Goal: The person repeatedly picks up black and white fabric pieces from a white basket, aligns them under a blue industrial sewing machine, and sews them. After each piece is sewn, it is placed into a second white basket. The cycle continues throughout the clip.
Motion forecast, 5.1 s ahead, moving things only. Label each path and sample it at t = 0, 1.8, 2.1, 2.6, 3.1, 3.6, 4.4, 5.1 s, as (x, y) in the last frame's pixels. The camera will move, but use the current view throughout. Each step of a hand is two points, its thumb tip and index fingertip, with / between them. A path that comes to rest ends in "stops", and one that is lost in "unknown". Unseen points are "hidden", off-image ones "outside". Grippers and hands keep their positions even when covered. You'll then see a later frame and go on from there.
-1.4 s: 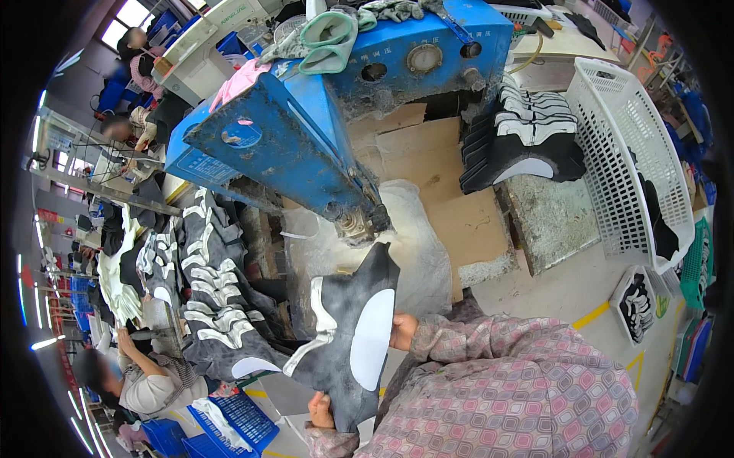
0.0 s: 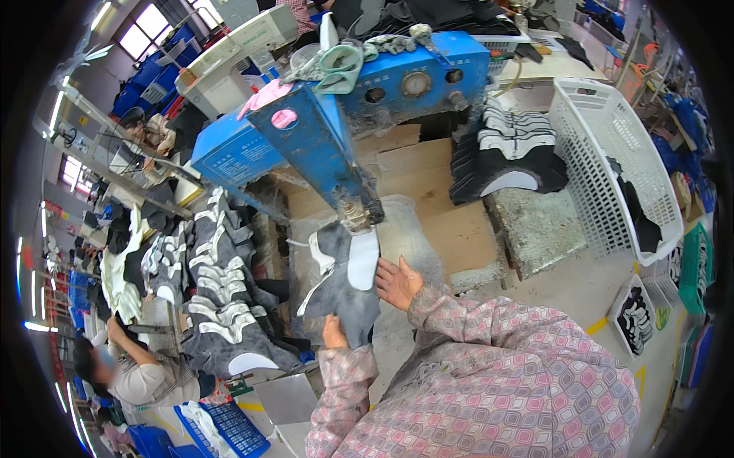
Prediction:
black and white fabric shoe upper: (342, 281) (603, 137) stops
black and white fabric shoe upper: (513, 165) (513, 165) (513, 165) (519, 214) (532, 227) (415, 282) (404, 308) (413, 279)
left hand: (328, 322)/(335, 317) (514, 75)/(507, 71) (447, 196)/(427, 188) (455, 234)/(437, 224) (470, 245)/(463, 236) (373, 328)/(351, 314) (350, 332)/(348, 322) (368, 325)/(379, 312)
right hand: (405, 256)/(376, 260) (554, 203)/(551, 199) (541, 173)/(552, 160) (559, 200)/(559, 202) (585, 224)/(585, 219) (474, 256)/(472, 254) (455, 277)/(454, 274) (478, 293)/(486, 302)

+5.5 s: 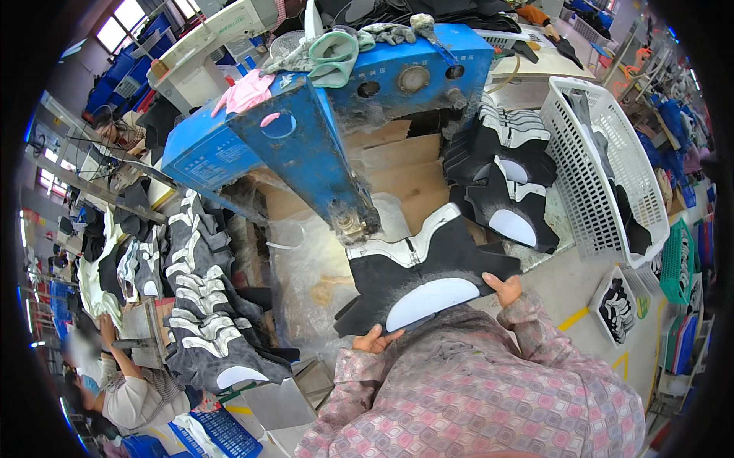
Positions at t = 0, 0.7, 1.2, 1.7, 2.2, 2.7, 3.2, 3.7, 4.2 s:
black and white fabric shoe upper: (422, 273) (411, 265) (390, 268) (367, 294) (335, 287) (358, 304) (345, 302) (376, 282) (397, 258)
left hand: (380, 323)/(394, 316) (375, 322)/(383, 314) (352, 327)/(349, 316) (329, 356)/(312, 340) (296, 359)/(290, 345) (295, 343)/(293, 331) (290, 346)/(291, 334) (332, 333)/(330, 324) (346, 319)/(348, 319)
right hand: (488, 276)/(487, 269) (477, 266)/(477, 263) (452, 264)/(463, 278) (428, 289)/(424, 282) (403, 290)/(405, 289) (415, 291)/(413, 293) (408, 293)/(404, 280) (436, 281)/(437, 267) (455, 275)/(457, 257)

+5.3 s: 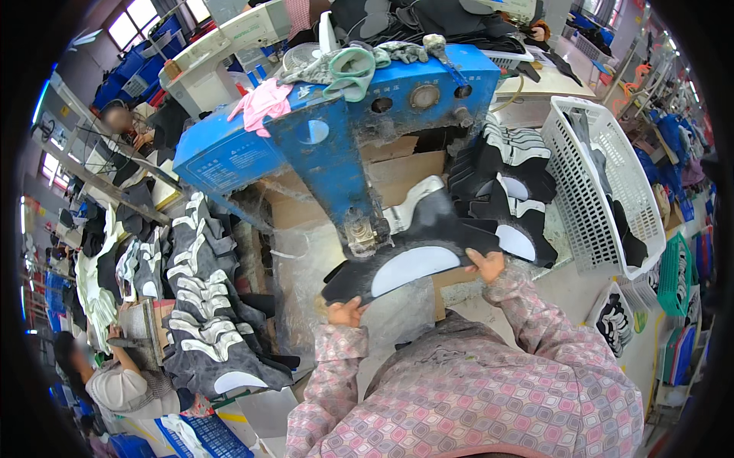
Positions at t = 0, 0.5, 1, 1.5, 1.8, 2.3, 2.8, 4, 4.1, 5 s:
black and white fabric shoe upper: (408, 244) (373, 266) (337, 279) (398, 255) (437, 263) (423, 257) (435, 249) (377, 234) (399, 218) (361, 272)
left hand: (360, 304)/(361, 308) (324, 322)/(322, 319) (298, 334)/(289, 327) (333, 299)/(347, 283) (386, 287)/(402, 272) (370, 280)/(385, 263) (396, 268)/(410, 253) (282, 277)/(312, 262) (285, 266)/(312, 253) (311, 310)/(321, 304)
right hand: (470, 254)/(475, 269) (436, 270)/(442, 282) (398, 281)/(412, 287) (467, 266)/(460, 272) (497, 300)/(490, 301) (480, 306)/(476, 297) (487, 294)/(481, 285) (440, 209)/(443, 200) (445, 198)/(449, 188) (435, 207)/(416, 220)

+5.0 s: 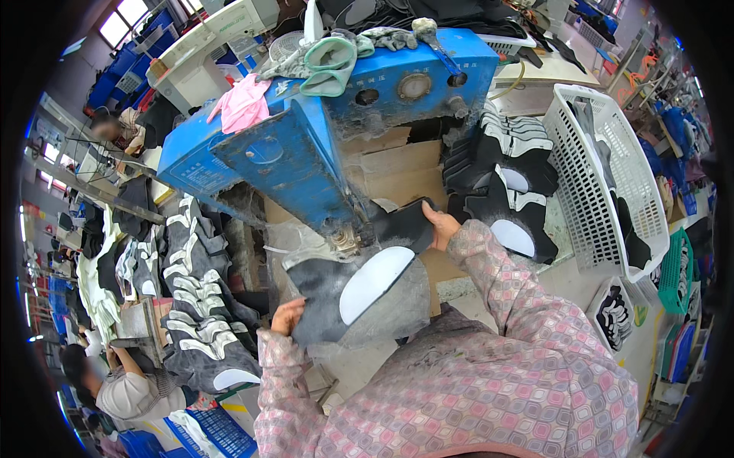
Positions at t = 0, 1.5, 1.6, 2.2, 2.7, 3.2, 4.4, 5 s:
black and white fabric shoe upper: (352, 270) (314, 326) (318, 345) (322, 299) (324, 301) (545, 214) (602, 156) (602, 156)
left hand: (303, 309)/(314, 302) (307, 387)/(305, 386) (306, 401)/(304, 400) (318, 355)/(315, 351) (318, 361)/(316, 360) (491, 254)/(483, 252) (559, 68)/(555, 66) (475, 238)/(457, 224)
right hand: (429, 202)/(409, 214) (352, 298)/(337, 300) (357, 323)/(339, 324) (386, 283)/(354, 288) (396, 279)/(378, 283) (616, 244)/(594, 235) (669, 188)/(659, 177) (531, 228)/(537, 223)

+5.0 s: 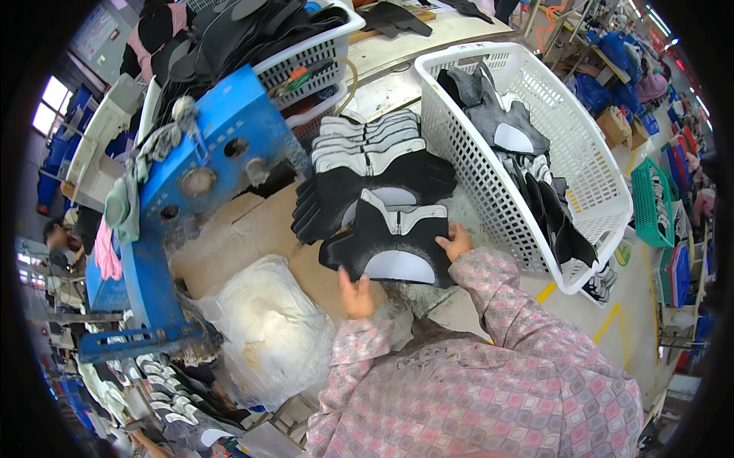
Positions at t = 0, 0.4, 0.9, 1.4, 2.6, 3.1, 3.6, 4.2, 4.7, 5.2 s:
black and white fabric shoe upper: (396, 244) (355, 346) (288, 361) (318, 336) (276, 340) (260, 371) (238, 362) (247, 353) (240, 349) (251, 370)
left hand: (361, 277)/(341, 265) (319, 384)/(318, 369) (274, 395)/(275, 384) (293, 381)/(302, 377) (266, 391)/(264, 382) (247, 416)/(239, 406) (236, 411)/(230, 402) (225, 400)/(228, 392) (215, 396)/(222, 387) (219, 394)/(222, 381)
right hand: (438, 237)/(448, 227) (402, 325)/(405, 310) (337, 366)/(340, 351) (372, 333)/(379, 327) (335, 319)/(340, 312) (316, 356)/(331, 343) (281, 350)/(302, 340) (303, 352)/(317, 352) (305, 357)/(312, 349) (291, 358)/(296, 342)

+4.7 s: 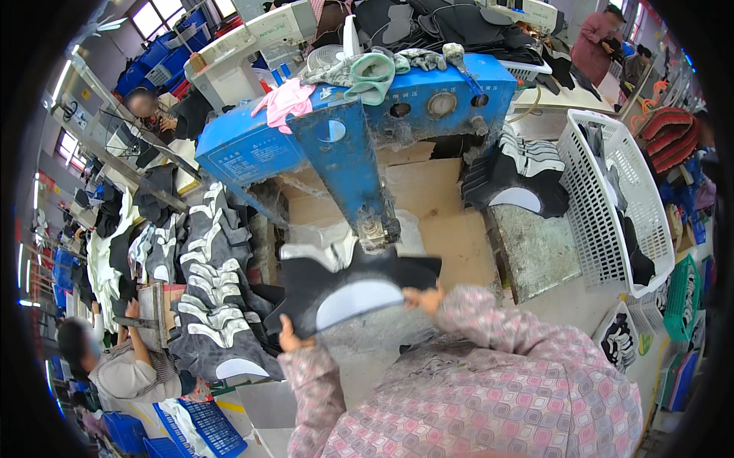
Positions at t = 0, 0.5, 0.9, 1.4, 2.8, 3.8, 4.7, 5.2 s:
black and white fabric shoe upper: (350, 278) (373, 296) (392, 263) (408, 281) (350, 271) (456, 273) (453, 263) (472, 282)
left hand: (284, 320)/(292, 317) (302, 315)/(309, 305) (332, 311)/(333, 303) (345, 313)/(347, 291) (302, 321)/(295, 323) (402, 292)/(420, 278) (407, 276)/(418, 264) (411, 298)/(429, 288)
right hand: (410, 309)/(412, 307) (427, 293)/(421, 286) (455, 276)/(466, 284) (468, 281)/(464, 275) (409, 281)/(419, 287) (506, 322)/(507, 313) (500, 301)/(490, 306) (524, 326)/(517, 322)

